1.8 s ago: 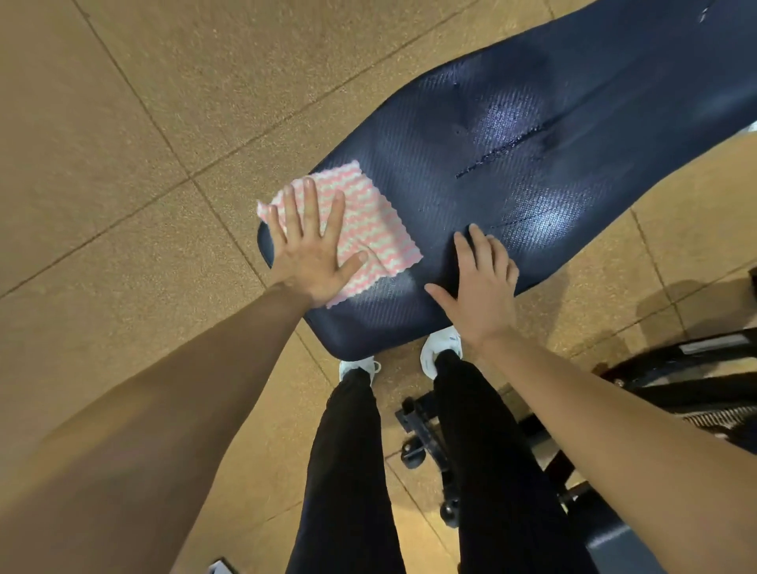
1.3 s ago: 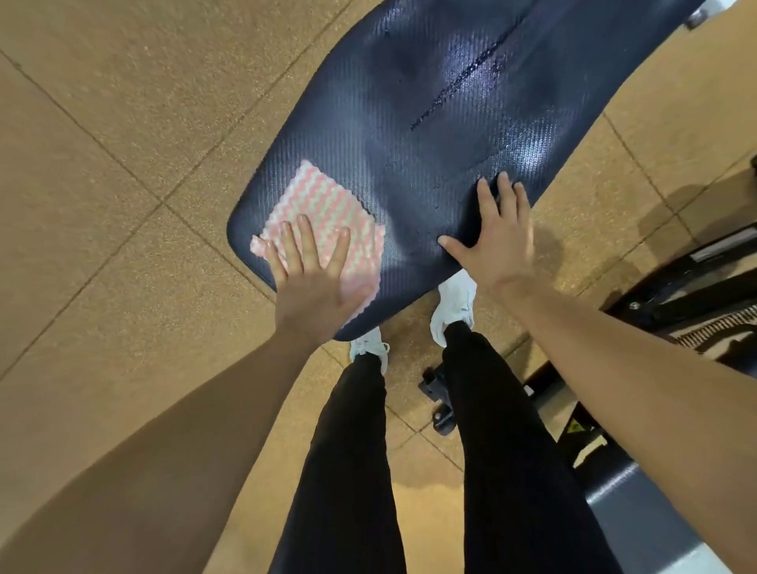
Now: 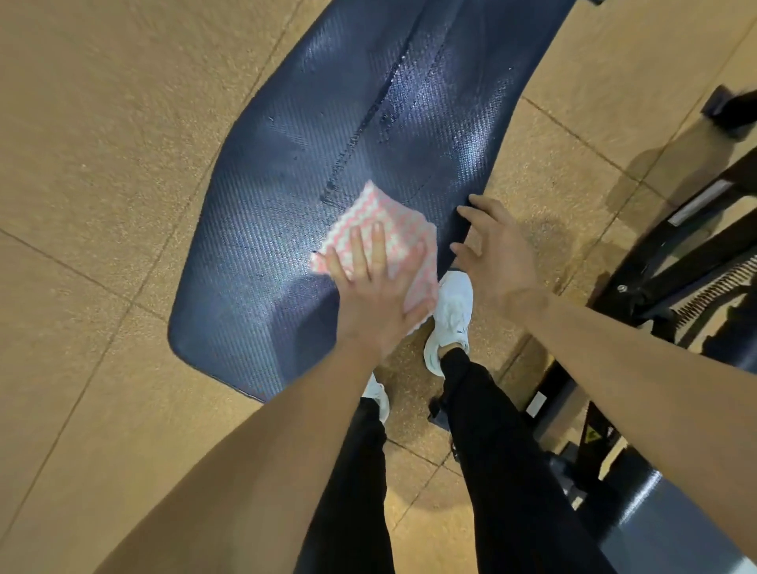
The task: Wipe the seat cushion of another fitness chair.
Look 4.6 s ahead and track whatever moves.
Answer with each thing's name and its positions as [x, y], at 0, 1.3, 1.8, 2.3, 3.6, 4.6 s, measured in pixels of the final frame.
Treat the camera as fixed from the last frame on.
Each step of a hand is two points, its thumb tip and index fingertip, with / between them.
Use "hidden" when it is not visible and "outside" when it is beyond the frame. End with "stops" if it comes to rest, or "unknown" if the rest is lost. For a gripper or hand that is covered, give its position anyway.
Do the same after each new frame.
pink and white striped cloth: [381, 251] [408, 197] [340, 122] [373, 106] [465, 83] outside
left hand: [433, 297]/[412, 240] [460, 240]/[425, 189] [388, 128]/[340, 82] [427, 139]/[398, 82] [435, 162]/[355, 94] [484, 95]/[387, 18]
right hand: [456, 245]/[464, 207] [467, 230]/[478, 171] [480, 223]/[476, 166] [492, 162]/[488, 147] [442, 130]/[427, 78] outside

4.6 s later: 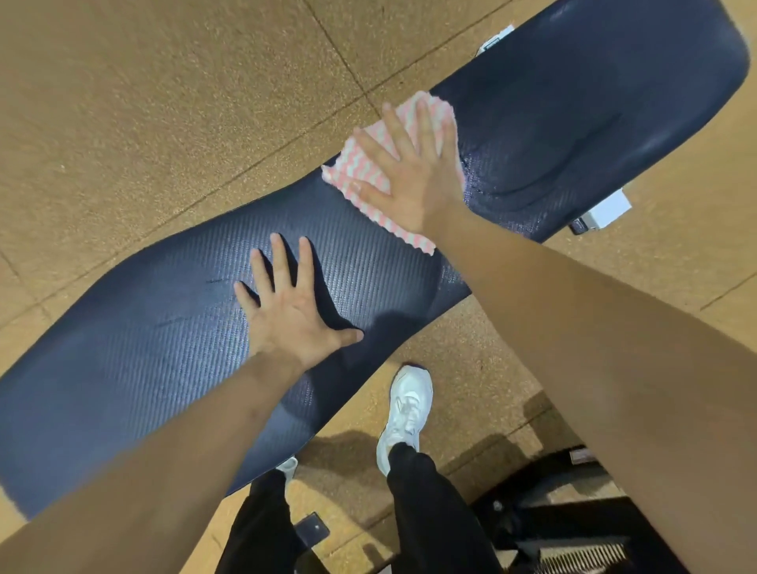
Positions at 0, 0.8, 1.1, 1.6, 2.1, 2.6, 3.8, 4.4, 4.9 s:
pink and white striped cloth: [402, 169] [484, 180] [483, 104] [543, 188] [556, 147] [561, 81] [594, 44] [653, 109] outside
left hand: [366, 333]/[301, 237] [396, 303]/[340, 200] [397, 300]/[338, 200] [463, 227]/[439, 127] [463, 223]/[446, 126] [456, 226]/[443, 131] [528, 184]/[506, 93] [582, 102]/[566, 28] [617, 95]/[590, 8]
right hand: [358, 180]/[366, 129] [434, 194]/[459, 142] [435, 102]/[458, 59] [504, 197]/[542, 154] [514, 144]/[544, 103] [519, 89]/[541, 49] [561, 50]/[560, 6] [620, 134]/[634, 92] outside

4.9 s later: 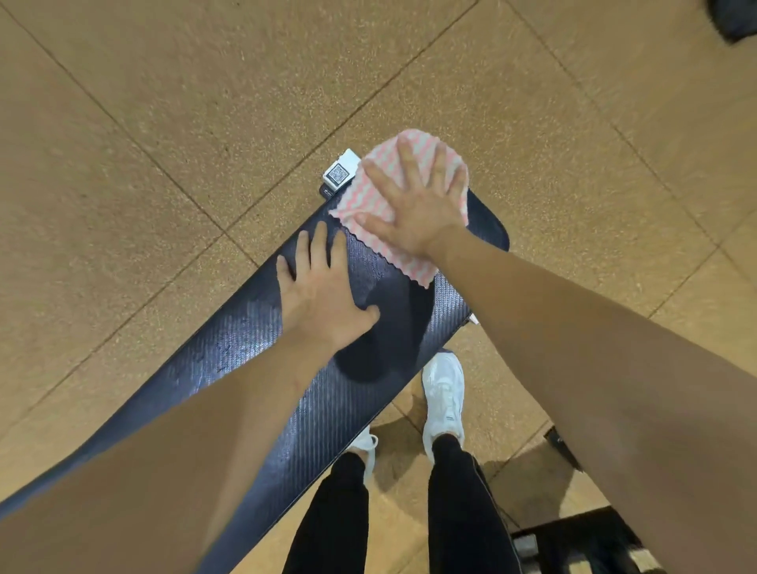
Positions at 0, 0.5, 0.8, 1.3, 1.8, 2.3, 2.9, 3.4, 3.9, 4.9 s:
pink and white striped cloth: [402, 204] [448, 250] [451, 251] [464, 228] [427, 191] [351, 208] [312, 253] [246, 311] [160, 402] outside
left hand: [378, 306]/[335, 229] [373, 299]/[339, 230] [419, 254]/[423, 206] [457, 206]/[456, 164] [412, 145]/[396, 159] [309, 205]/[300, 233] [282, 254]/[288, 245] [204, 328]/[201, 328] [107, 427]/[114, 389] outside
right hand: [360, 210]/[374, 158] [424, 268]/[438, 219] [456, 253]/[470, 215] [464, 198]/[463, 173] [429, 168]/[424, 173] [349, 189]/[358, 181] [288, 253]/[296, 238] [225, 310]/[244, 287] [133, 401]/[159, 373] outside/[4, 522]

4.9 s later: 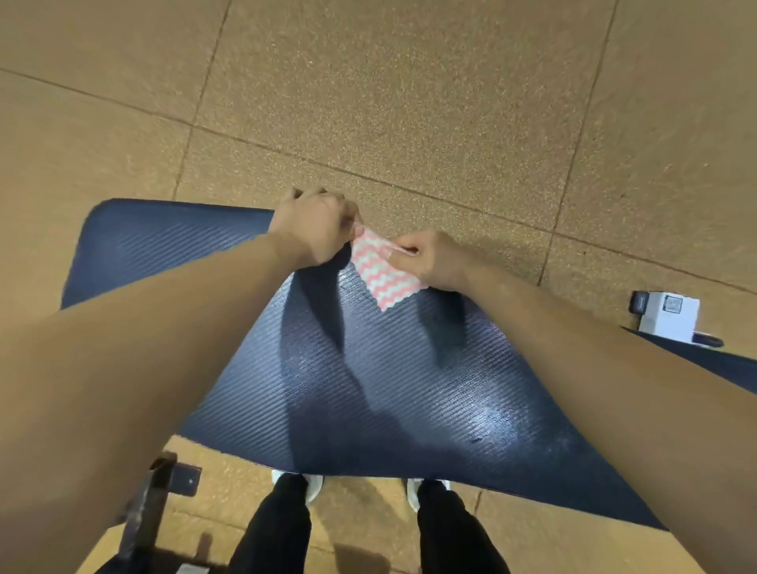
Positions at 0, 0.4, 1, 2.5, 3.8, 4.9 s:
pink and white striped cloth: [383, 266] [288, 236] [128, 226] [75, 356] [211, 422] [454, 463]
left hand: [358, 223]/[349, 224] [253, 199]/[248, 204] [75, 202]/[72, 224] [61, 382]/[68, 372] [196, 419]/[202, 427] [441, 464]/[447, 471]
right hand: [382, 255]/[387, 265] [279, 216]/[287, 229] [114, 212]/[132, 207] [95, 416]/[81, 382] [236, 439]/[225, 443] [485, 476]/[480, 489]

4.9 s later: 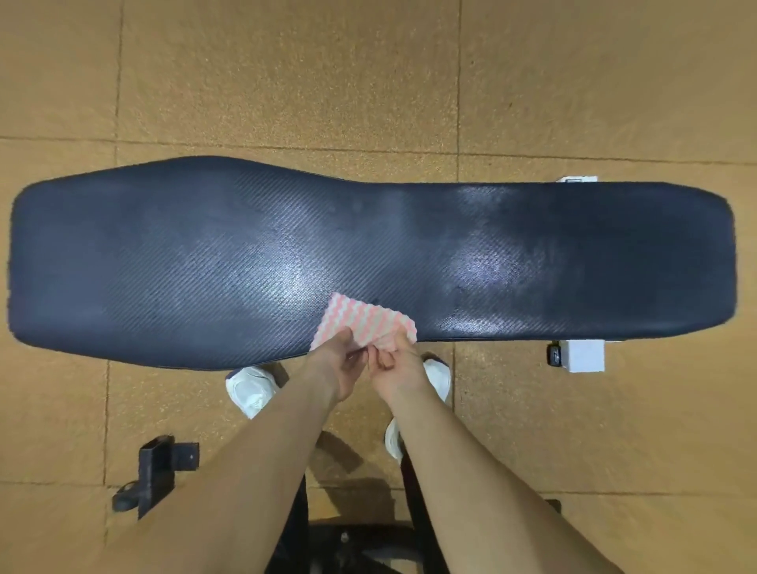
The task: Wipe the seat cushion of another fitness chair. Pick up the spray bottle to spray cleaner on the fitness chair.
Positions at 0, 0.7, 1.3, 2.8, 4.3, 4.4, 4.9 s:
pink and white striped cloth: [364, 325] [444, 324] [523, 327] [730, 267] outside outside outside
left hand: [355, 330]/[364, 337] [428, 335]/[434, 341] [505, 341]/[505, 341] [729, 270]/[739, 231] outside outside outside
right hand: [392, 329]/[385, 336] [473, 317]/[449, 338] [555, 327]/[541, 334] [756, 273]/[749, 263] outside outside outside

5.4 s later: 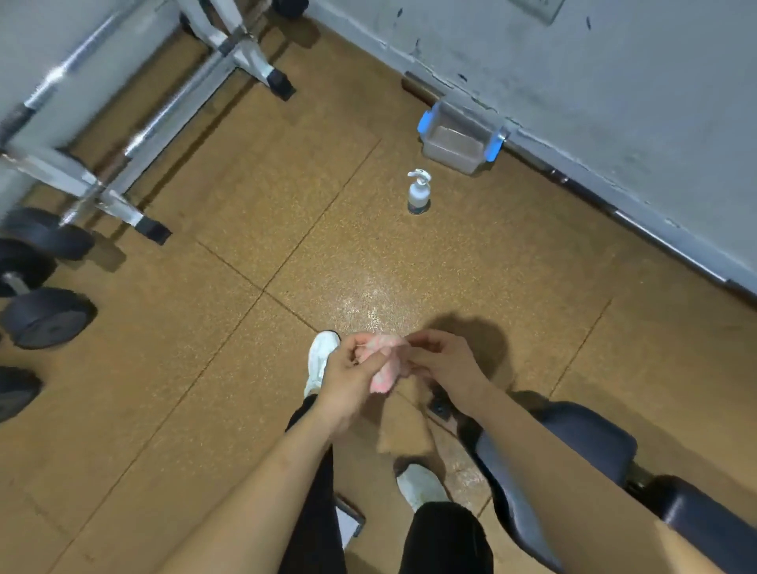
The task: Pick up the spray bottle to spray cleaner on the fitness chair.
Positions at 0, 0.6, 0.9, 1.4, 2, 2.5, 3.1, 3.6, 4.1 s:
pink and white striped cloth: [383, 360] [328, 188] [353, 177] [357, 174] hidden hidden hidden hidden hidden
white spray bottle with teal label: [419, 193] [419, 193] [419, 193] [416, 193] [436, 147] [492, 175] [544, 324] [630, 293] [661, 292]
left hand: [395, 349]/[382, 345] [334, 184]/[329, 177] [354, 174]/[352, 168] [353, 171]/[360, 153] [427, 128]/[426, 110] [456, 143]/[477, 133] [507, 293]/[544, 291] [664, 199]/[659, 212] outside/[731, 195]
right hand: [404, 355]/[404, 348] [398, 183]/[409, 184] [409, 180]/[424, 169] [426, 166]/[428, 171] [513, 52]/[497, 88] [631, 14]/[627, 14] outside outside outside

